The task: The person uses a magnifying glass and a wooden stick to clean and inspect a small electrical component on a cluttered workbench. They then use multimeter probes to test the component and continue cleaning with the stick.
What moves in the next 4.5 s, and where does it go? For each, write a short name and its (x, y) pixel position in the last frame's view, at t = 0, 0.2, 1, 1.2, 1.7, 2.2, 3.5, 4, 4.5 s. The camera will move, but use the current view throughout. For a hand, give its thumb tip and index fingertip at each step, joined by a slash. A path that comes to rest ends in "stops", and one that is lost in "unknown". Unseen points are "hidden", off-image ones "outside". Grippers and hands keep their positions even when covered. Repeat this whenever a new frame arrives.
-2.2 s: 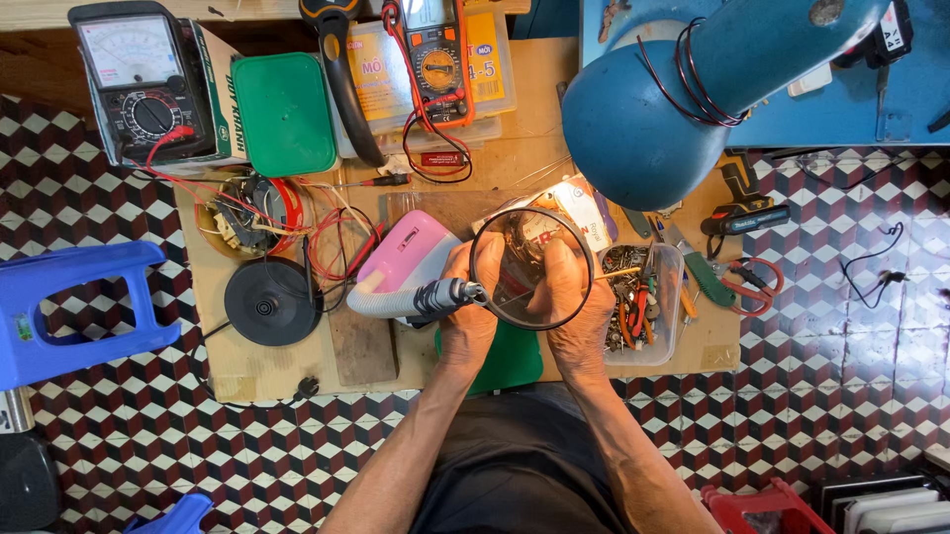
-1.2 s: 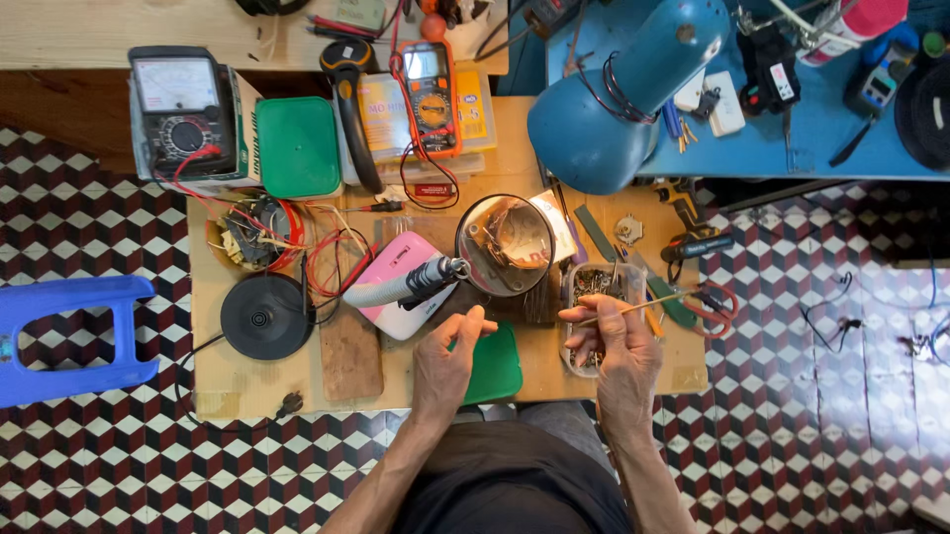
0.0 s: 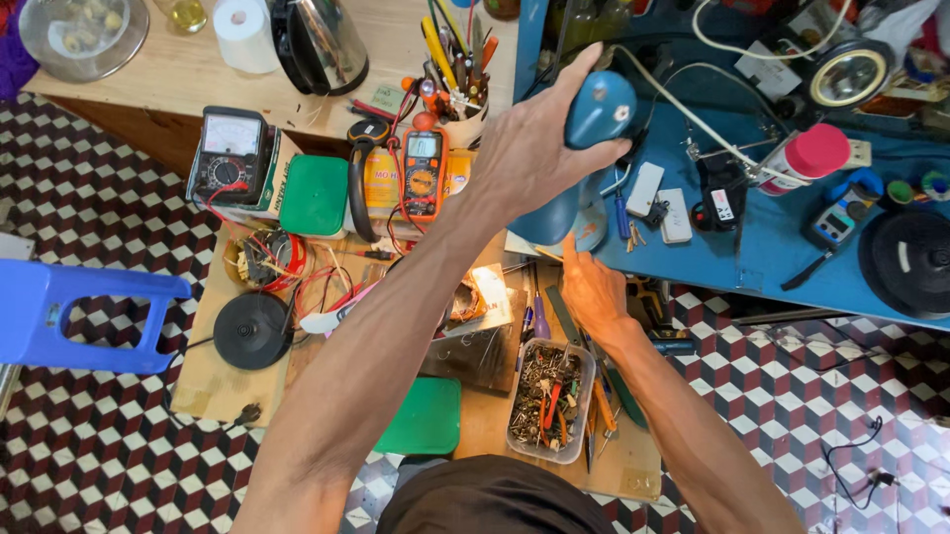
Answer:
thin wooden stick: hidden hidden hidden hidden (532, 266) (519, 278) (500, 289) (502, 291) (492, 291)
blue desk lamp: (572, 163) (582, 164) (531, 166) stops
copper-wound motor stator with printed card: (472, 307) (472, 307) (472, 307) (472, 307) (472, 307) (461, 278) stops
left hand: (622, 154)/(591, 42) (634, 146)/(612, 33) (447, 195)/(422, 146) (425, 378)/(431, 392) (422, 308)/(412, 295) (417, 284)/(414, 268) (437, 287)/(424, 258) (444, 281)/(431, 262) (440, 276)/(429, 264)
right hand: (573, 274)/(574, 230) (575, 268)/(575, 223) (567, 265)/(568, 232) (565, 258)/(562, 226) (519, 259)/(514, 259) (501, 273)/(502, 268) (477, 284)/(478, 282) (479, 285)/(480, 283) (470, 283)/(471, 280)

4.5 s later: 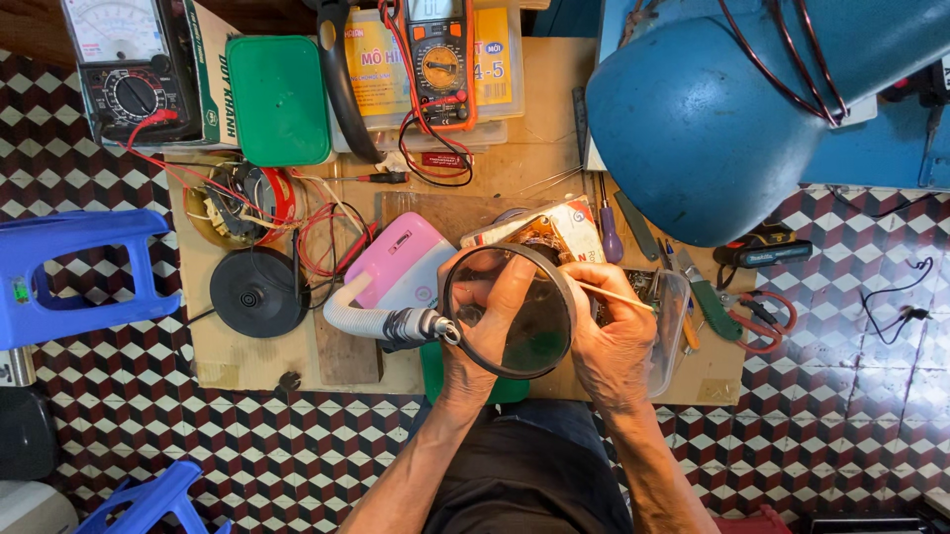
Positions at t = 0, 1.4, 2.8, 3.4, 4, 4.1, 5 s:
thin wooden stick: (606, 292) (601, 291) (613, 290) (615, 291) (649, 294) (658, 281) (605, 249)
left hand: (524, 285)/(498, 258) (514, 288)/(495, 258) (481, 282)/(492, 245) (513, 284)/(514, 247) (506, 270)/(508, 241) (508, 267)/(505, 238) (539, 285)/(542, 254)
right hand: (568, 281)/(566, 272) (558, 283)/(561, 268) (573, 277)/(566, 263) (574, 280)/(568, 262) (663, 272)/(614, 277) (669, 255)/(629, 272) (569, 251)/(554, 239)

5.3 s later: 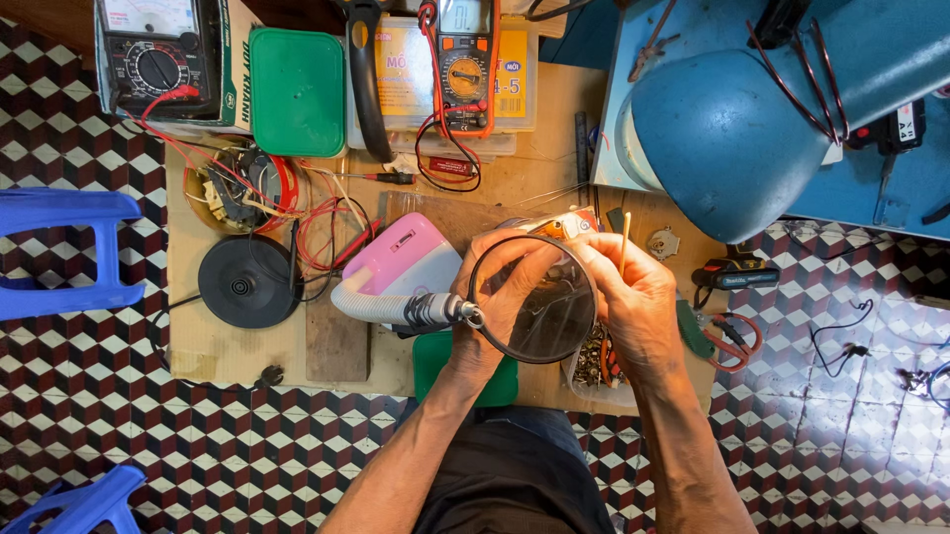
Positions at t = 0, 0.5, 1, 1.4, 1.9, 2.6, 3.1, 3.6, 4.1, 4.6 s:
thin wooden stick: (623, 252) (622, 257) (617, 252) (622, 255) (646, 246) (635, 209) (640, 203) (639, 195) (633, 191) (658, 208)
left hand: (557, 290)/(564, 254) (557, 288)/(566, 249) (554, 282)/(563, 256) (557, 296)/(559, 259) (499, 273)/(495, 236) (574, 324)/(535, 234) (567, 318)/(507, 228) (564, 313)/(504, 228) (554, 310)/(499, 220) (549, 316)/(490, 227)
right hand: (587, 252)/(572, 241) (576, 251)/(568, 243) (570, 251)/(562, 242) (580, 255)/(570, 254) (592, 243)/(586, 241) (590, 200)/(586, 200) (593, 197)/(587, 198) (590, 192)/(586, 197) (585, 189)/(580, 194) (620, 200)/(613, 187)

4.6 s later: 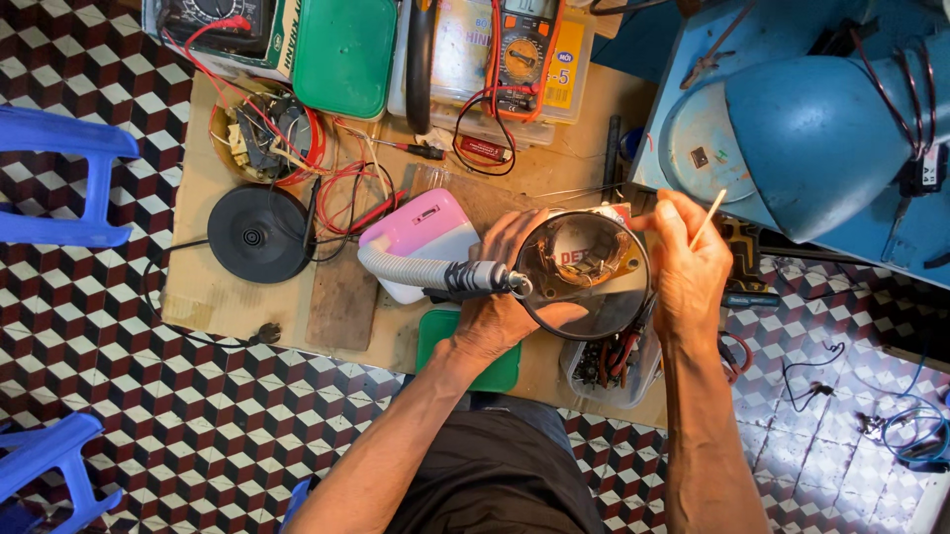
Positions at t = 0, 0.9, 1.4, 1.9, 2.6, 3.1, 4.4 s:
thin wooden stick: (704, 223) (676, 288) (654, 265) (607, 266) (611, 273) (615, 278) (619, 281)
left hand: (579, 312)/(540, 214) (587, 312)/(535, 214) (585, 302)/(548, 223) (587, 300)/(551, 225) (572, 327)/(519, 229) (570, 318)/(541, 287) (566, 285)/(569, 266)
right hand: (669, 208)/(660, 195) (646, 274)/(641, 262) (641, 282)/(614, 273) (595, 287)/(576, 287) (602, 297)/(590, 292) stops

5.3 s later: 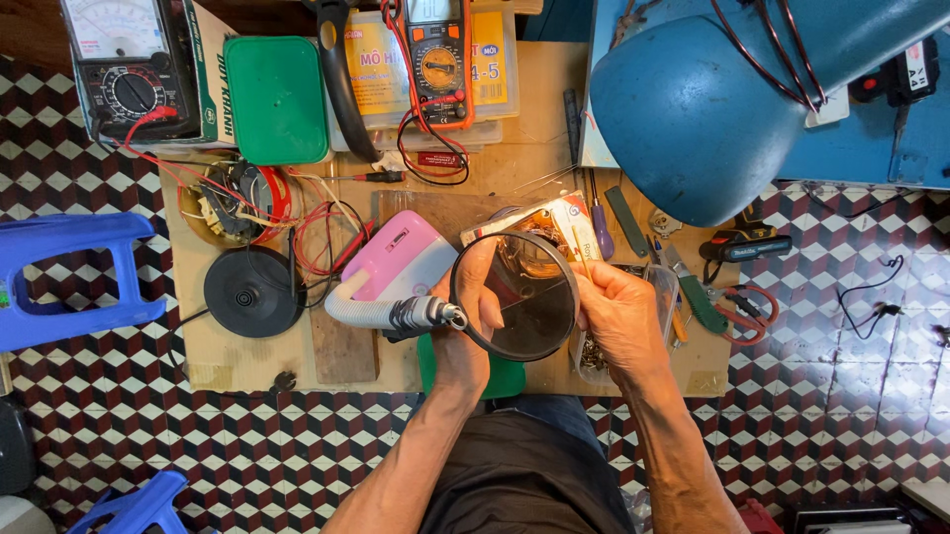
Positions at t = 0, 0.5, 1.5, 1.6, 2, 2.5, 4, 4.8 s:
thin wooden stick: (579, 252) (577, 249) (578, 249) (578, 250) (588, 249) (578, 244) (525, 241) (551, 203)
copper-wound motor stator with printed card: (531, 243) (533, 243) (533, 244) (534, 245) (533, 248) (527, 248) (513, 248) (514, 249)
left hand: (476, 257)/(500, 243) (504, 273)/(508, 231) (498, 256)/(501, 235) (485, 256)/(499, 228) (473, 280)/(471, 254) (506, 274)/(504, 246) (527, 285)/(527, 261) (507, 248)/(503, 223)
right hand: (568, 272)/(552, 273) (569, 269)/(552, 272) (569, 267)/(553, 275) (570, 267)/(554, 273) (577, 269)/(562, 262) (561, 264)/(542, 257) (496, 251)/(498, 232) (534, 226)/(519, 214)

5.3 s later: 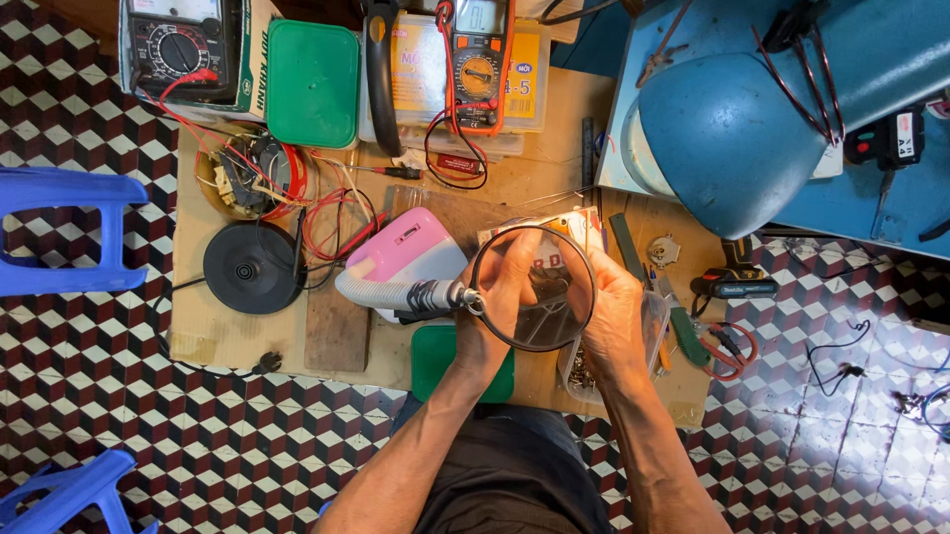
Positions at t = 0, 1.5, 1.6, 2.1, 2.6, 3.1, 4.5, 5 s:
thin wooden stick: (586, 242) (593, 252) (594, 255) (587, 255) (579, 255) (583, 269) stops
left hand: (531, 248)/(539, 235) (512, 247)/(526, 240) (515, 251)/(528, 237) (523, 261)/(527, 233) (501, 256)/(511, 242) (464, 291)/(465, 264) (473, 277)/(488, 262) (475, 286)/(484, 265)
right hand: (570, 249)/(551, 242) (569, 267)/(552, 261) (570, 268)/(553, 260) (569, 270)/(545, 263) (557, 281)/(544, 270) stops

